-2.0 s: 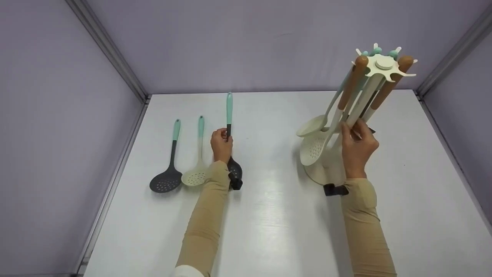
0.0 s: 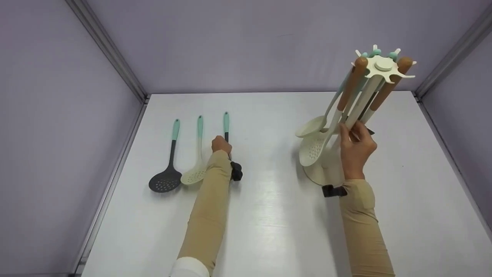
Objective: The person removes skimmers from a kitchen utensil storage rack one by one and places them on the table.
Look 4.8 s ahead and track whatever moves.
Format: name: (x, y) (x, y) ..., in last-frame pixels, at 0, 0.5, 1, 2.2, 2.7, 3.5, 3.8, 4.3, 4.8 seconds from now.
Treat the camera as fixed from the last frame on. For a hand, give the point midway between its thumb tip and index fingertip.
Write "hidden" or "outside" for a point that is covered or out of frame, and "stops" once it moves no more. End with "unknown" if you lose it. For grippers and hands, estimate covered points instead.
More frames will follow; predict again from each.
left hand: (227, 143) (229, 142) (250, 130) (275, 139) (280, 142) (299, 140) (306, 139) (316, 133) (322, 126)

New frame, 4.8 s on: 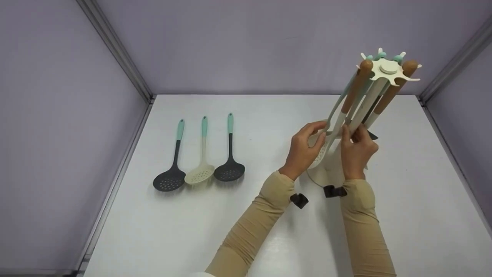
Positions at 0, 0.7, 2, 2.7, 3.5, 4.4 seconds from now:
white skimmer with wooden handle: (341, 118) (341, 118) (341, 118) (341, 120) (333, 120) (320, 127)
left hand: (326, 128) (333, 121) (341, 117) (341, 121) (334, 117) (321, 123)

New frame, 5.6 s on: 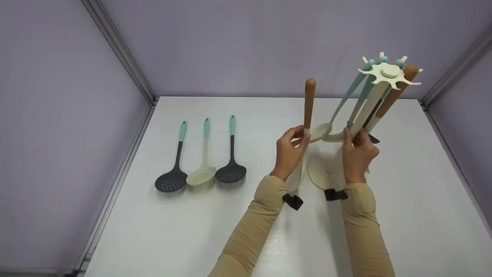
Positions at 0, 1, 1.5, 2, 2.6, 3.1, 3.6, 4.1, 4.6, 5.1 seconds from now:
white skimmer with wooden handle: (306, 135) (293, 138) (288, 138) (283, 136) (279, 135) (276, 136) (272, 135) (268, 137) (266, 139) (264, 140)
left hand: (308, 130) (295, 132) (291, 131) (286, 131) (282, 129) (278, 129) (275, 127) (271, 129) (270, 129) (266, 131)

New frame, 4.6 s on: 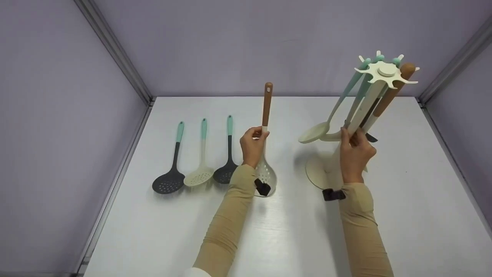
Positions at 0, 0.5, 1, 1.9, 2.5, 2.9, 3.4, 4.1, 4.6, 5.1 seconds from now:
white skimmer with wooden handle: (264, 138) (262, 140) (261, 142) (260, 145) (259, 147) (258, 148) stops
left hand: (267, 129) (264, 130) (262, 133) (261, 136) (259, 137) (259, 140) (258, 144) (258, 150) (266, 144) (279, 144)

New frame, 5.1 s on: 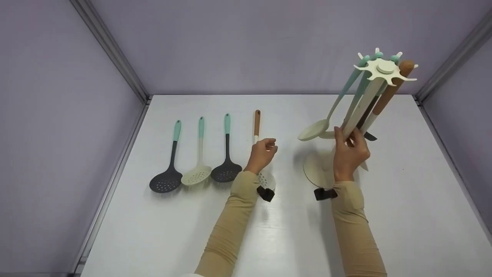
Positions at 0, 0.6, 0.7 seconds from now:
left hand: (277, 143) (282, 157) (283, 159)

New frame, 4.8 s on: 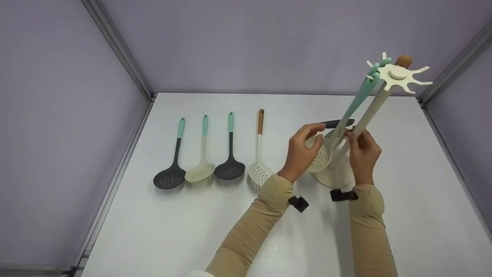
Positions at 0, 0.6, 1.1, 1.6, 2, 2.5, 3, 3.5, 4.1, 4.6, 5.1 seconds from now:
cream skimmer with teal handle: (343, 122) (343, 122) (343, 122) (343, 122) (343, 122) (343, 122) (341, 123) (336, 124) (327, 127) (319, 130) (313, 132)
left hand: (323, 130) (332, 125) (338, 120) (341, 117) (346, 115) (347, 115) (345, 113) (340, 114) (332, 118) (322, 120) (316, 123)

